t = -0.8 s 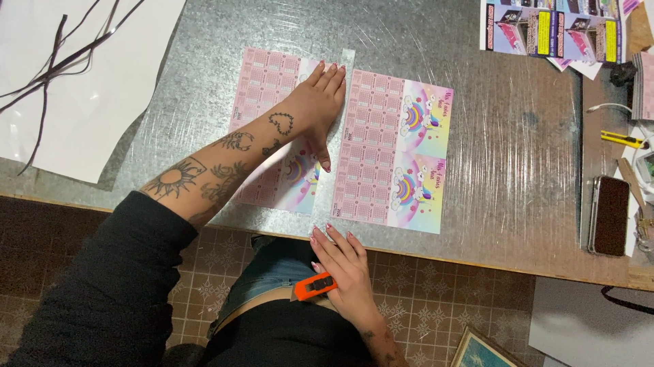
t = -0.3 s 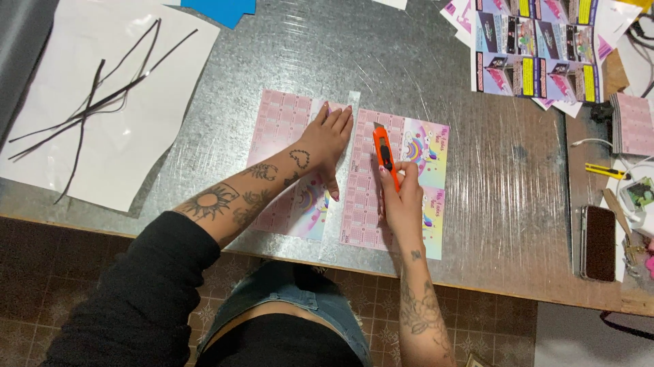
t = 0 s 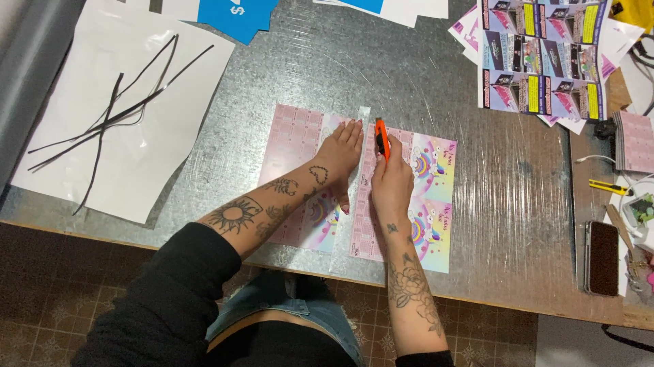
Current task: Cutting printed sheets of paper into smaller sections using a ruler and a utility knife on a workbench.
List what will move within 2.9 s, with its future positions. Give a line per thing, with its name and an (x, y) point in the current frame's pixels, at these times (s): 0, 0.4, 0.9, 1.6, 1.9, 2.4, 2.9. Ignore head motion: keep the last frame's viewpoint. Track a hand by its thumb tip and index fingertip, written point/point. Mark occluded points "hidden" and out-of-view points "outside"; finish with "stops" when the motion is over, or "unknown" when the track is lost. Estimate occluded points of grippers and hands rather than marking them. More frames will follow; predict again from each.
orange utility knife: (382, 141) (377, 137) (378, 133) (370, 133) (370, 134) (363, 165) (358, 198)
left hand: (344, 215)/(363, 134) (344, 211)/(364, 134) (346, 177)/(364, 135) (346, 187)/(361, 134) (344, 172)/(362, 133) (345, 169)/(363, 134) (352, 172)/(364, 137)
right hand: (384, 160)/(390, 139) (379, 154)/(381, 137) (378, 151)/(383, 133) (373, 147)/(376, 136) (372, 151)/(375, 136) (366, 187)/(369, 169) (357, 224)/(364, 199)

